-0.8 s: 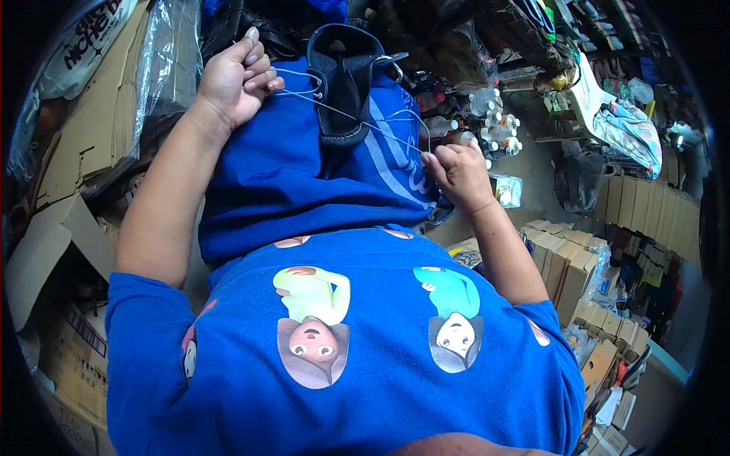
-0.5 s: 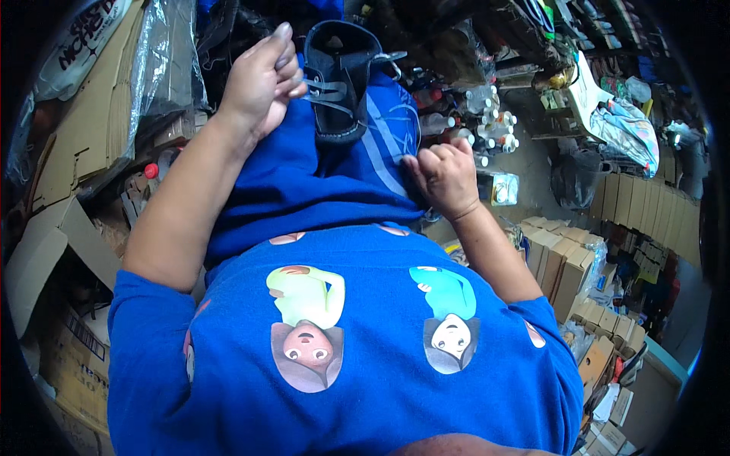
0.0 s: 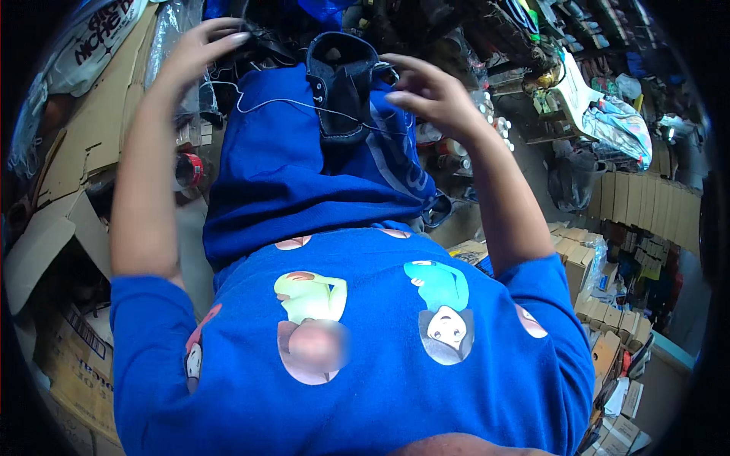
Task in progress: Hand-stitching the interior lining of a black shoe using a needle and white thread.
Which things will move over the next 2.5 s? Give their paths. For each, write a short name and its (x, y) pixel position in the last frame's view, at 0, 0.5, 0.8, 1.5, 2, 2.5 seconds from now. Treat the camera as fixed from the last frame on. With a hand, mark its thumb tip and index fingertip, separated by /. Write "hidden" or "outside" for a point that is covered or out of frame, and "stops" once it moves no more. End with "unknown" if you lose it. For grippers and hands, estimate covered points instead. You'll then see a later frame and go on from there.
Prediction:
black shoe: (342, 84) (354, 81) (362, 83) (356, 83) stops
needle with white thread: (331, 111) (327, 117) (336, 114) (382, 137) (380, 130) (377, 129)
left hand: (241, 36)/(241, 18) (313, 68)/(302, 59) (334, 61)/(329, 40) (377, 125)/(377, 113) (371, 115)/(378, 111) (367, 115)/(383, 114)
right hand: (389, 105)/(390, 64) (366, 124)/(379, 130) (373, 121)/(389, 127) (392, 151)/(403, 154) (407, 142)/(398, 131) (406, 137)/(397, 127)

